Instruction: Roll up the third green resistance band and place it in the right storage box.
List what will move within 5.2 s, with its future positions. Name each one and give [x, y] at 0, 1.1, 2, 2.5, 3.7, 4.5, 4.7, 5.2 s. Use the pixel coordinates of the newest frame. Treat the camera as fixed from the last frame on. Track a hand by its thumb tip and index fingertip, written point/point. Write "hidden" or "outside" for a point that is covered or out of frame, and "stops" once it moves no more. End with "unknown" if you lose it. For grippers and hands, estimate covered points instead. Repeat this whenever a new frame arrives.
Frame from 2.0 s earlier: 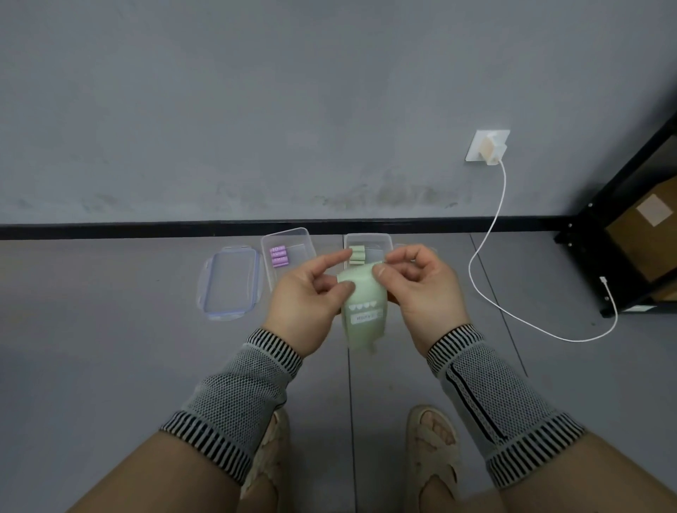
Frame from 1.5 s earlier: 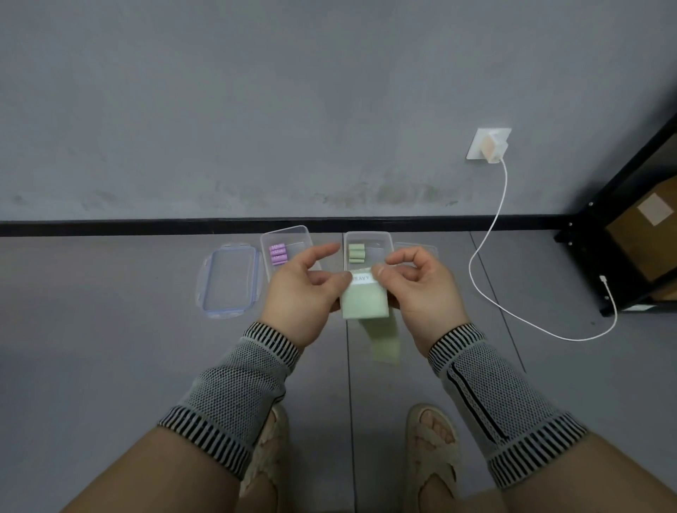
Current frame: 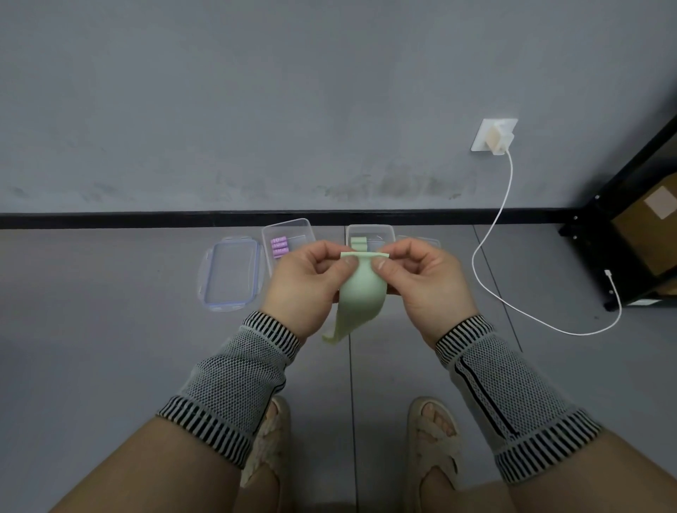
light green resistance band: [361, 290] [351, 324] [352, 320] [363, 308] [353, 318] [367, 313] [362, 307] [367, 306]
left hand: [352, 259]/[358, 258] [352, 272]/[358, 280] [353, 263]/[357, 273] [355, 266]/[358, 268] [365, 266]/[361, 264] [356, 263]/[358, 254] [356, 262]/[358, 255] [368, 266]/[365, 251]
right hand: [372, 261]/[375, 260] [369, 270]/[355, 272] [377, 249]/[364, 267] [370, 263]/[370, 270] [369, 265]/[371, 263] [377, 254]/[369, 251] [376, 251]/[369, 251] [373, 261]/[374, 258]

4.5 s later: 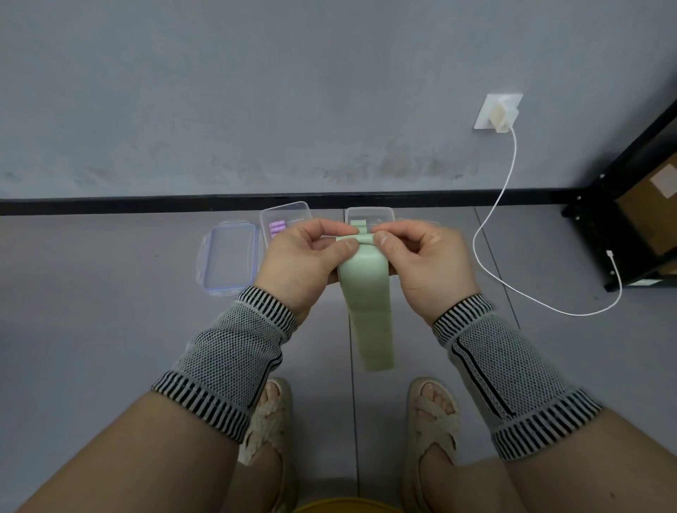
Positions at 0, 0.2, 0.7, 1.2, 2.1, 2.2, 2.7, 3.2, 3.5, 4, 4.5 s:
light green resistance band: [367, 293] [362, 287] [367, 286] [363, 274] [356, 281] [354, 282] [357, 287] [365, 293] [356, 296] [369, 287] [365, 294]
left hand: [355, 242]/[357, 233] [355, 242]/[357, 234] [368, 246]/[365, 230] [357, 244]/[363, 230] [340, 227]/[360, 235] [345, 229]/[364, 240] [355, 241]/[364, 237] [354, 255]/[367, 249] [357, 253]/[361, 250] [360, 251]/[363, 244] [361, 252]/[359, 236]
right hand: [377, 233]/[369, 230] [375, 230]/[368, 230] [372, 240]/[373, 236] [382, 223]/[380, 232] [363, 244]/[370, 244] [367, 239]/[373, 235] [375, 242]/[380, 239] [378, 252]/[366, 255] [376, 249]/[363, 248] [376, 244]/[376, 247] [372, 252]/[376, 243]

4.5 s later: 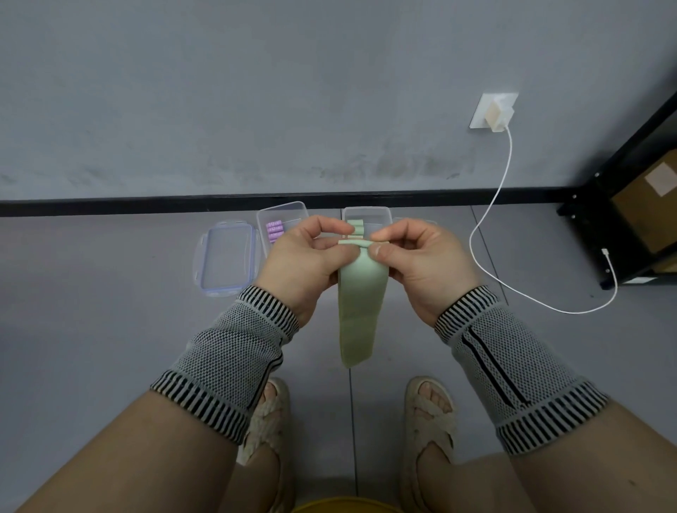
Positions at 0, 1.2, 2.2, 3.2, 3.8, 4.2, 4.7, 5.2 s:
light green resistance band: [361, 294] [362, 288] [369, 268] [358, 264] [360, 278] [358, 272] [359, 275] [361, 276]
left hand: [356, 251]/[354, 236] [360, 247]/[353, 239] [362, 240]/[354, 236] [354, 230]/[346, 236] [346, 240]/[346, 240] [353, 240]/[355, 230] [350, 248]/[351, 230] [352, 236]/[353, 228]
right hand: [367, 252]/[371, 243] [366, 245]/[367, 236] [391, 223]/[388, 222] [377, 227]/[377, 224] [371, 237]/[373, 234] [372, 242]/[372, 234] [371, 240]/[369, 230] [375, 242]/[373, 227]

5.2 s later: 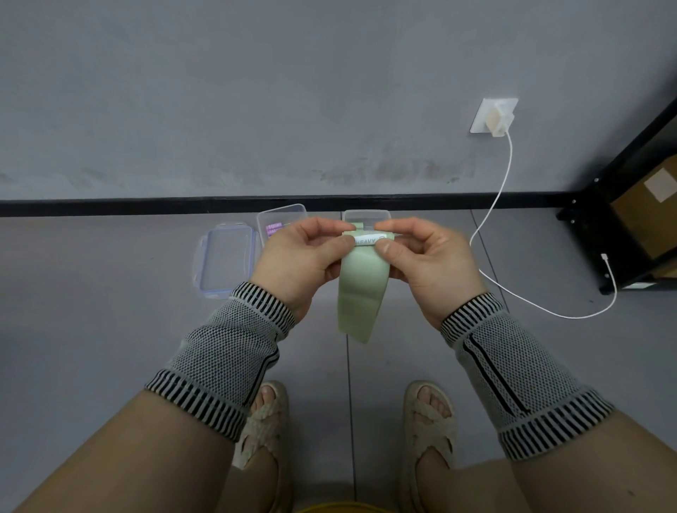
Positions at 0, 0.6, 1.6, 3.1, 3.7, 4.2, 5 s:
light green resistance band: [363, 280] [362, 290] [366, 265] [348, 283] [353, 275] [352, 271] [344, 273]
left hand: [354, 240]/[355, 232] [358, 248]/[358, 240] [349, 246]/[372, 239] [356, 258]/[352, 246] [355, 249]/[351, 253] [351, 252]/[350, 248] [358, 251]/[350, 246]
right hand: [376, 246]/[374, 231] [375, 248]/[379, 240] [385, 246]/[388, 242] [360, 277]/[348, 240] [371, 266]/[362, 243] [367, 269]/[366, 242] [363, 268]/[352, 229]

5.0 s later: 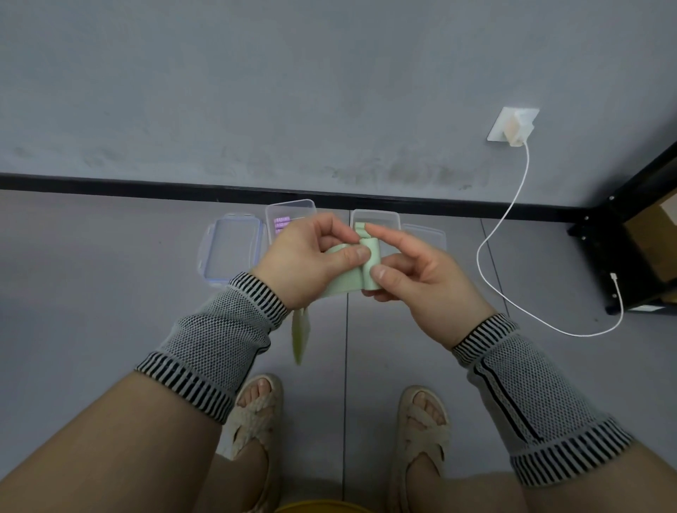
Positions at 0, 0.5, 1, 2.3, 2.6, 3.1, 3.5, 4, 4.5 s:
left hand: [368, 251]/[360, 245] [360, 254]/[366, 260] [369, 257]/[365, 250] [361, 239]/[358, 235] [359, 241]/[354, 237] [365, 251]/[370, 234] [366, 240]/[380, 234] [367, 236]/[367, 235] [368, 249]/[380, 228]
right hand: [371, 268]/[364, 228] [394, 266]/[377, 233] [380, 263]/[384, 234] [364, 281]/[362, 233] [362, 268]/[372, 218] [385, 257]/[381, 229] [369, 255]/[379, 238] [371, 254]/[370, 232] [384, 245]/[384, 231]

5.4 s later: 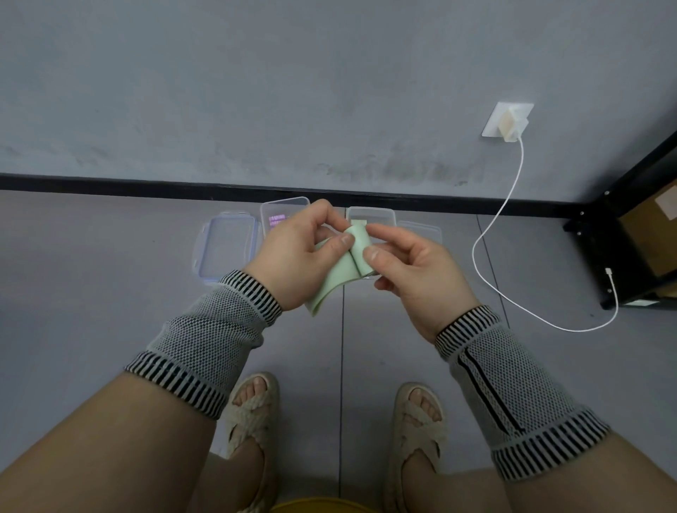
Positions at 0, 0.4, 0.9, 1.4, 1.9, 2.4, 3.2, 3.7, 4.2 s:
light green resistance band: [348, 260] [352, 260] [354, 256] [349, 261] [353, 244] [354, 245] [347, 253] [347, 244] [356, 251]
left hand: [352, 234]/[349, 235] [350, 252]/[353, 230] [358, 246]/[359, 231] [360, 241]/[353, 241] [354, 237]/[337, 205] [345, 232]/[346, 201] [356, 237]/[347, 217] [336, 236]/[336, 210] [361, 245]/[353, 213]
right hand: [364, 251]/[360, 228] [374, 256]/[363, 239] [360, 253]/[371, 237] [358, 258]/[362, 235] [376, 244]/[371, 224] [364, 242]/[377, 224] [335, 282]/[354, 212] [342, 270]/[360, 216] [346, 278]/[357, 226]

